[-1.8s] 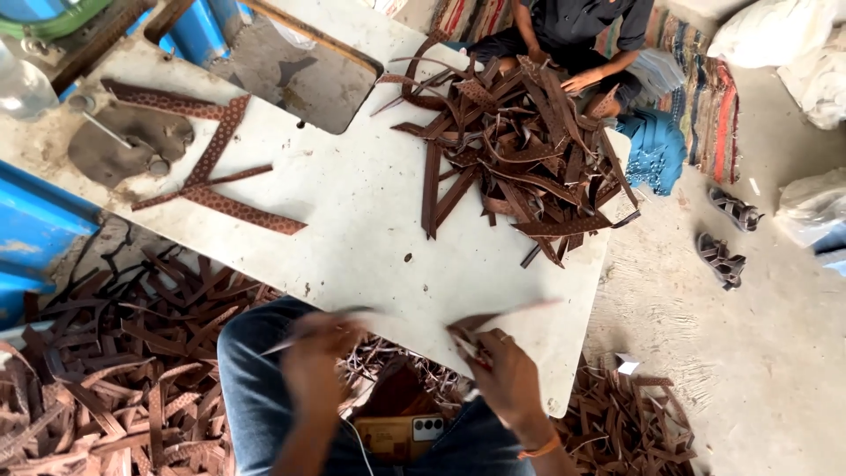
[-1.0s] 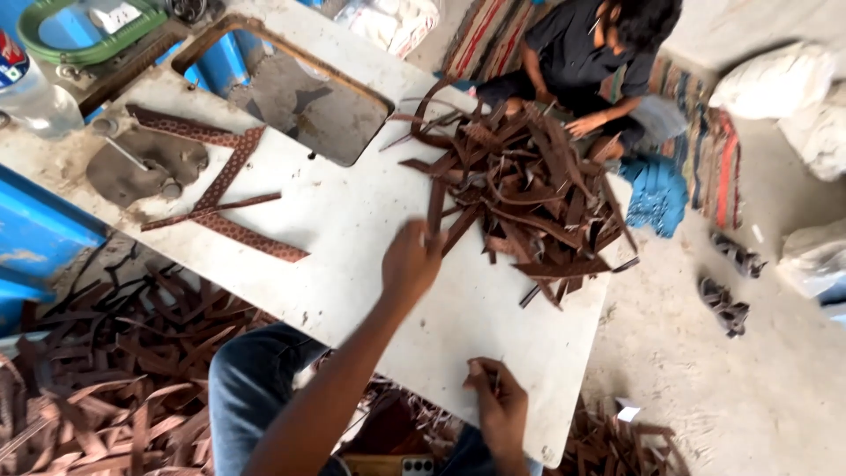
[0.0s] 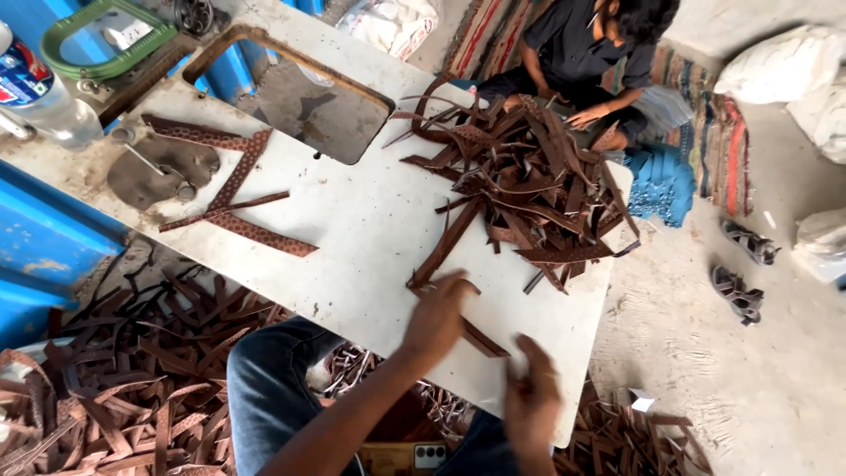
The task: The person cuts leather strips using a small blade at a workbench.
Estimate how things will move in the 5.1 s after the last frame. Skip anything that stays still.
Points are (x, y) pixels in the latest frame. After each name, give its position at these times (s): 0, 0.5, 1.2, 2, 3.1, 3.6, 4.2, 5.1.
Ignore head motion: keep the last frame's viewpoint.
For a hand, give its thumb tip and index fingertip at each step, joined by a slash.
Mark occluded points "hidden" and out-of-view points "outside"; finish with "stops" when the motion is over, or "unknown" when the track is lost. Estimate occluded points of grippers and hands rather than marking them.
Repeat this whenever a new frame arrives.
small metal thread snips: (499, 380) (486, 391) (486, 385) (496, 358) (453, 351) stops
brown V-shaped leather strap: (443, 307) (409, 330) (433, 349) (443, 332) (441, 330) (436, 331) (437, 329) (440, 337)
left hand: (451, 307)/(463, 293) (405, 328)/(402, 303) (433, 347)/(441, 319) (442, 344)/(436, 341) (439, 337)/(435, 340) (433, 337)/(431, 337) (438, 339)/(433, 341) (427, 334)/(429, 338)
right hand: (514, 362)/(521, 342) (489, 397)/(489, 374) (486, 381)/(490, 353) (465, 348)/(463, 357) (456, 359)/(468, 369) (456, 358)/(470, 362) (455, 355)/(469, 368) (458, 361)/(472, 371)

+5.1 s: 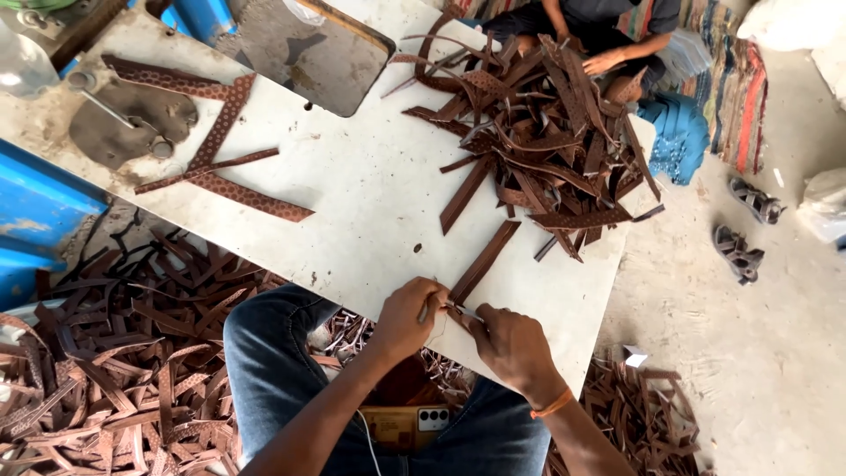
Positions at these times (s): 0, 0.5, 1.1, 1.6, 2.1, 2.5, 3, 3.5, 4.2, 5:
left hand: (438, 293)/(439, 297) (439, 297)/(441, 299) (438, 295)/(441, 295) (439, 294)/(442, 296) (444, 299)/(434, 299) (442, 307)/(435, 298) (441, 307)/(434, 299) (441, 305)/(434, 298) (434, 294)/(427, 290) (427, 291)/(423, 289)
right hand: (470, 322)/(484, 331) (463, 317)/(481, 325) (467, 321)/(483, 324) (462, 321)/(481, 327) (461, 316)/(478, 330) (465, 315)/(479, 319) (464, 316)/(481, 320) (469, 314)/(478, 314) (466, 313)/(476, 317) (461, 315)/(476, 323)

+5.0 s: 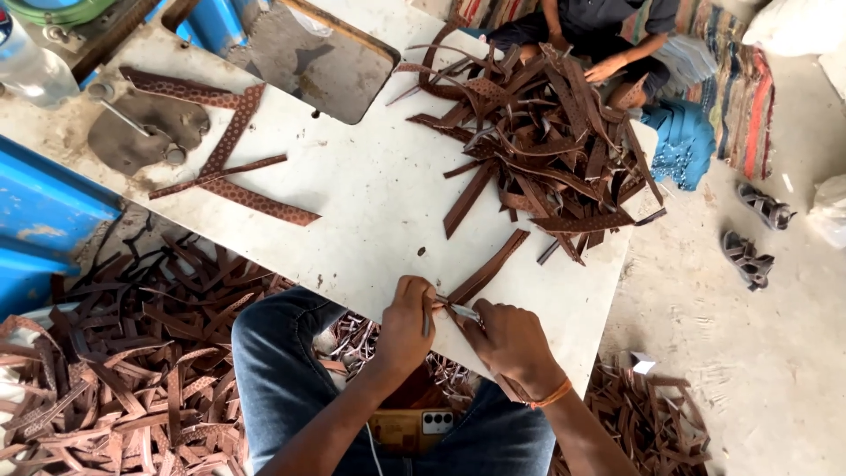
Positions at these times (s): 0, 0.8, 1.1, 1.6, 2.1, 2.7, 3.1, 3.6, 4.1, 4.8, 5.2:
small metal thread snips: (465, 313) (469, 317) (485, 329) (545, 293) (658, 254) (522, 383) (504, 404) (498, 314) (489, 338) (479, 320) (478, 323)
brown V-shaped leather strap: (587, 222) (587, 222) (587, 222) (587, 222) (619, 225) (518, 321) (469, 315) (468, 303) (465, 307) stops
left hand: (431, 295)/(428, 294) (418, 288)/(424, 292) (305, 325)/(302, 330) (408, 362)/(405, 352) (439, 376)/(442, 370) (514, 304)/(514, 288) (471, 298)/(467, 278) (465, 322)/(455, 311) (463, 310)/(456, 313) (460, 307)/(453, 306) (456, 307)/(449, 303)
right hand: (464, 319)/(479, 327) (455, 330)/(475, 319) (463, 334)/(478, 321) (539, 291)/(541, 279) (653, 246)/(653, 245) (524, 355)/(504, 345) (487, 387)/(485, 381) (475, 305)/(483, 310) (476, 338)/(494, 340) (480, 326)/(493, 332) (479, 323)/(491, 333)

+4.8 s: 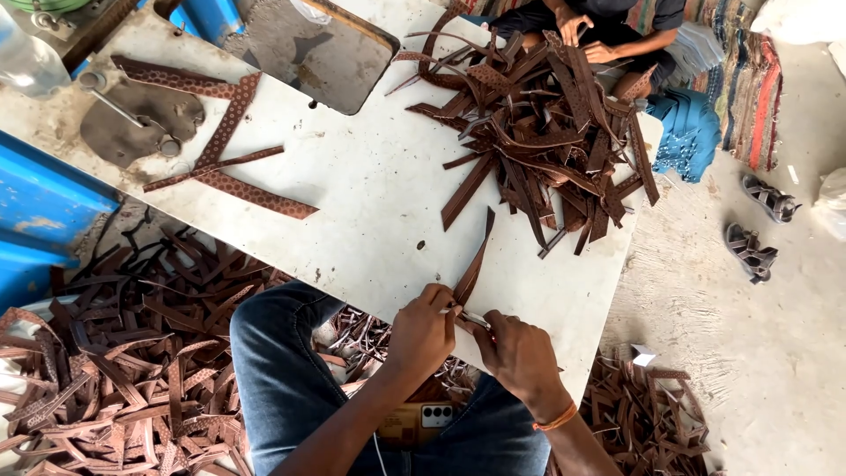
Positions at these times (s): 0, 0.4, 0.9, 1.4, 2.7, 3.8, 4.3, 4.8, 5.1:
small metal thread snips: (475, 320) (474, 323) (476, 320) (475, 321) (464, 321) hidden (548, 349) (554, 349) (559, 387)
brown V-shaped leather strap: (459, 305) (457, 307) (459, 307) (457, 307) (456, 307) (315, 377) hidden hidden hidden
brown V-shaped leather strap: hidden hidden hidden hidden hidden hidden (566, 206) (592, 214) (484, 300)
left hand: (455, 307)/(448, 306) (451, 307)/(445, 302) (454, 311)/(447, 306) (445, 310)/(443, 304) (433, 300)/(427, 300) (374, 364)/(373, 344) (564, 222)/(556, 223) (572, 221)/(580, 210) (497, 265)/(504, 269)
right hand: (475, 327)/(489, 332) (475, 323)/(487, 333) (475, 327)/(493, 334) (475, 324)/(490, 332) (464, 327)/(478, 330) (365, 375)/(375, 331) (524, 334)/(516, 333) (539, 334)/(521, 337) (553, 371)/(531, 380)

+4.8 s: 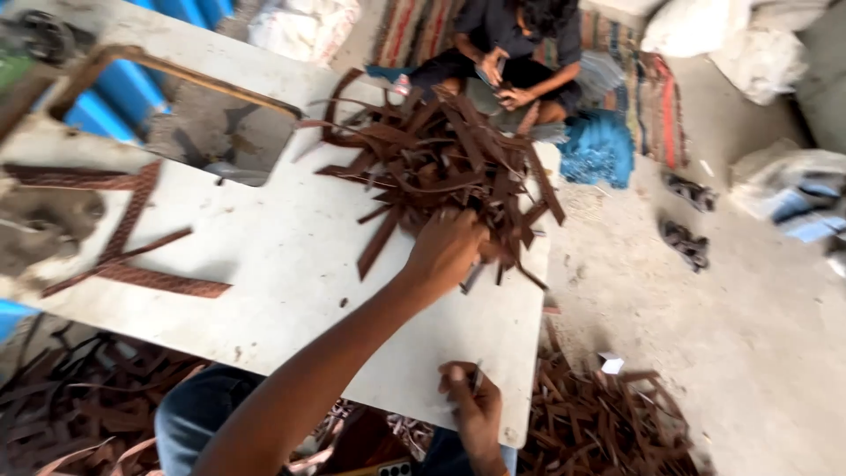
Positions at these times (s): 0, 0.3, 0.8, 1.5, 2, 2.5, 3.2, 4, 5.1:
small metal thread snips: (476, 381) (488, 419) (383, 416) (425, 375) (395, 365) (399, 376) (395, 368) (392, 366) (388, 364)
brown V-shaped leather strap: (486, 241) (396, 344) (354, 313) (368, 345) stops
left hand: (469, 250)/(475, 238) (394, 309)/(403, 311) (332, 320)/(360, 301) (368, 355)/(365, 345) (368, 376)/(366, 356) (368, 350)/(367, 355) (369, 348)/(362, 359) (364, 348)/(360, 352) (355, 351)/(359, 353)
right hand: (457, 368)/(444, 374) (479, 403)/(461, 416) (371, 417)/(383, 378) (409, 371)/(418, 353) (371, 369)/(375, 373) (384, 375)/(405, 384) (394, 377)/(409, 383) (389, 371)/(409, 380) (382, 378)/(398, 379)

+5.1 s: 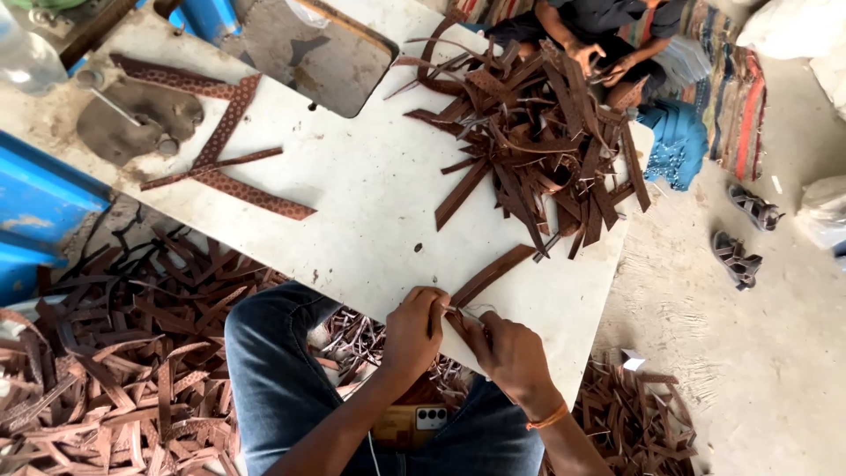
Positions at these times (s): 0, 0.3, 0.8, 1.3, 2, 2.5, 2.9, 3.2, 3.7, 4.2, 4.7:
small metal thread snips: (472, 319) (474, 327) (469, 318) (465, 316) (458, 314) (458, 313) (475, 337) (490, 337) (508, 336) (473, 319) (464, 317)
left hand: (441, 301)/(441, 304) (446, 305)/(442, 307) (434, 294)/(437, 300) (428, 298)/(432, 302) (429, 290)/(431, 297) (430, 291)/(432, 297) (466, 312)/(448, 297) (469, 319)/(453, 305) (453, 306)/(445, 303) (447, 302)/(441, 299) (441, 302)/(434, 302)
right hand: (467, 330)/(478, 335) (468, 332)/(486, 341) (466, 325)/(482, 332) (463, 315)/(476, 335) (454, 321)/(474, 340) (454, 320)/(473, 334) (461, 344)/(482, 341) (477, 344)/(500, 336) (481, 340)/(506, 335) (470, 325)/(483, 328) (462, 325)/(472, 329)

